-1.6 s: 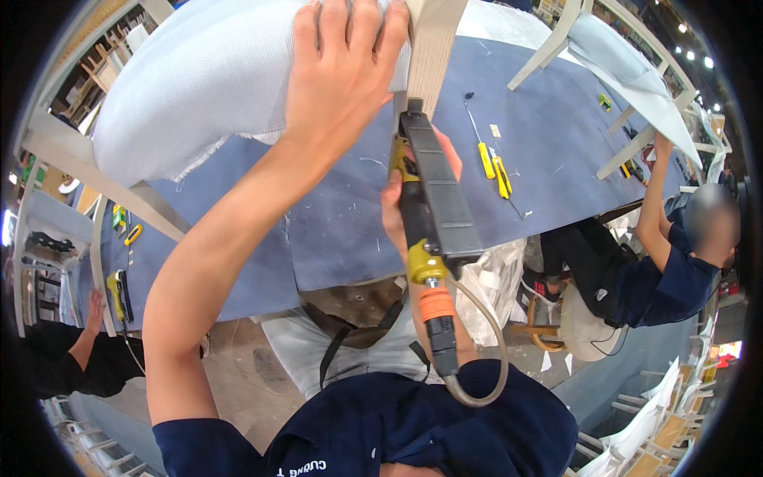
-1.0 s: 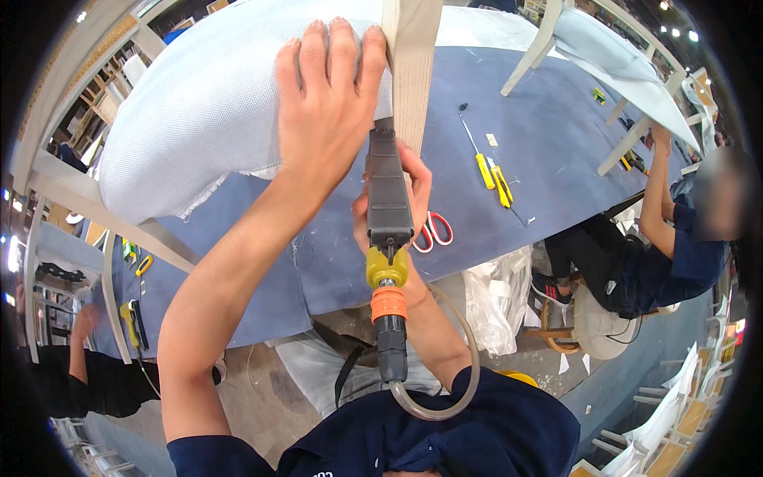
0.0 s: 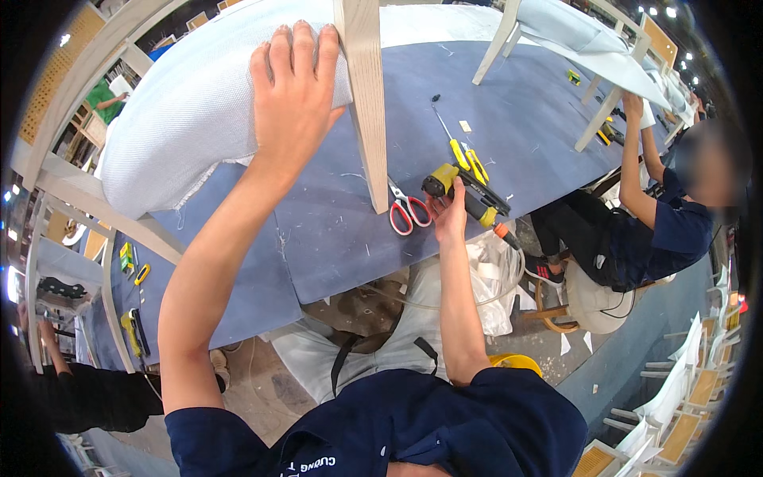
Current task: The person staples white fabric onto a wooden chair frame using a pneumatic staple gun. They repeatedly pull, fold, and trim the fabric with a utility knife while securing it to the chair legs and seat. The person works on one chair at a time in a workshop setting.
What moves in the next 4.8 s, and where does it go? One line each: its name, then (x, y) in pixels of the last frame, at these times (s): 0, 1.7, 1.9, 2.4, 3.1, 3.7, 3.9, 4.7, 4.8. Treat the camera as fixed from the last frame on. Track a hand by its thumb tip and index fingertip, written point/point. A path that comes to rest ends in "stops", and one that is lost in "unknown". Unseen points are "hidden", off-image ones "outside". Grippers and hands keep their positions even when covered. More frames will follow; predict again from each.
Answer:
yellow and black pneumatic staple gun: (467, 194) (437, 205) (451, 197) (525, 161) stops
white upholstery fabric: (197, 113) (210, 99) (208, 108) (209, 104) (213, 96) stops
left hand: (331, 103)/(332, 31) (329, 106)/(329, 32) (325, 108)/(327, 33) (323, 107)/(327, 33) (321, 108)/(326, 34) (326, 109)/(327, 32) (318, 107)/(318, 34) stops
right hand: (452, 180)/(440, 183) (471, 245)/(468, 262) (489, 240)/(490, 252) (523, 194)/(534, 201) (519, 197)/(528, 205) stops

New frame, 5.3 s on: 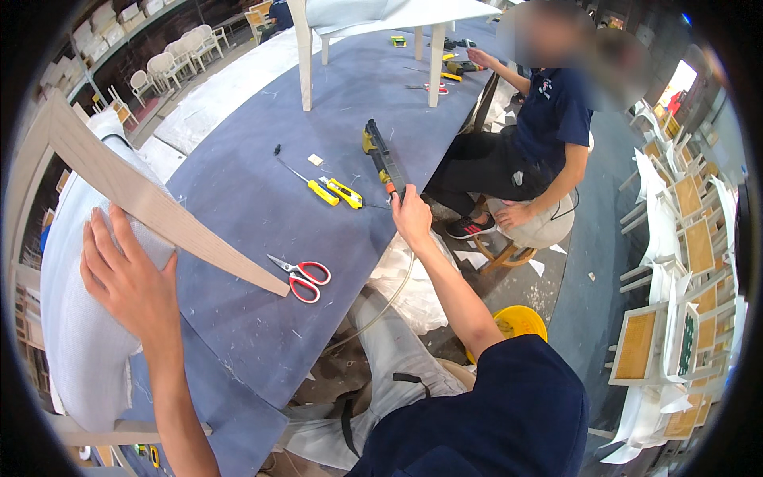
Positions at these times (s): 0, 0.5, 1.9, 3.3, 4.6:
yellow and black pneumatic staple gun: (383, 156) (383, 155) (354, 178) (318, 231) (306, 235)
right hand: (395, 196)/(408, 191) (396, 196)/(409, 193) (396, 221)/(406, 209) (362, 271)/(368, 251) (316, 250)/(320, 215)

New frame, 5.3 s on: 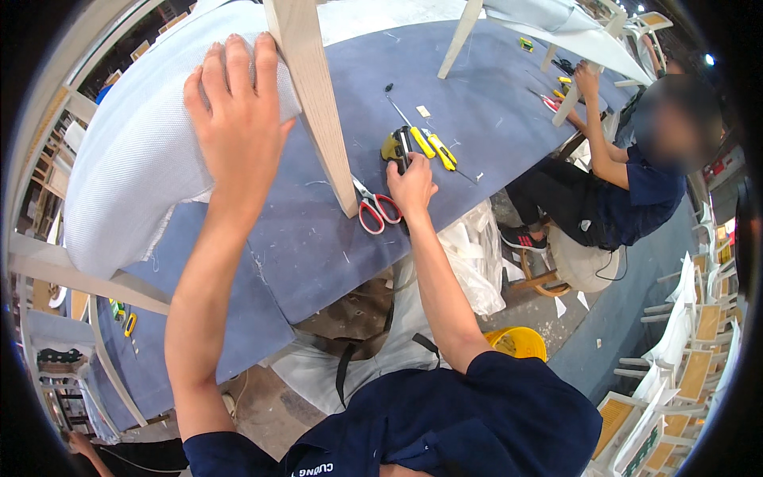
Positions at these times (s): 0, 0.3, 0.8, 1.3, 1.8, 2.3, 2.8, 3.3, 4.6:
yellow and black pneumatic staple gun: (402, 157) (398, 160) (401, 155) (404, 163) (400, 172) (412, 183) stops
white upholstery fabric: (145, 143) (143, 136) (143, 137) (147, 143) (145, 144) (144, 138) (151, 128) (141, 144) (153, 133)
left hand: (282, 111)/(270, 39) (282, 113)/(267, 37) (283, 118)/(266, 42) (284, 114)/(268, 38) (282, 116)/(270, 39) (293, 125)/(264, 43) (322, 102)/(260, 42) (302, 94)/(261, 41) (286, 78)/(249, 21)
right hand: (394, 163)/(412, 157) (402, 156)/(408, 160) (407, 150)/(413, 154) (402, 171)/(417, 151) (391, 135)/(393, 127) (422, 129)/(423, 124) (304, 165)/(317, 124) (294, 143)/(319, 101) (280, 144)/(272, 153)

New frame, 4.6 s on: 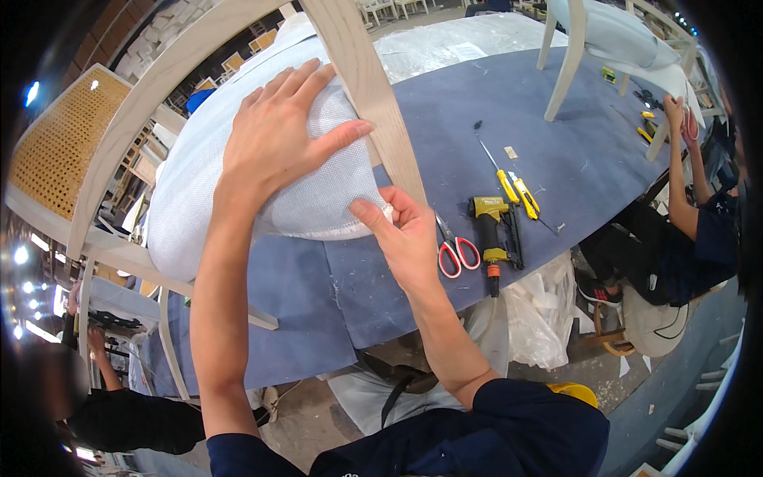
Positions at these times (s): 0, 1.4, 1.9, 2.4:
white upholstery fabric: (238, 173) (230, 158) (226, 178) (236, 168)
left hand: (366, 131)/(326, 69) (370, 158)/(368, 145) (363, 149)/(328, 78) (369, 189)/(335, 80)
right hand: (360, 196)/(353, 201) (382, 193)/(394, 209) (379, 198)/(384, 211) (388, 198)/(390, 213)

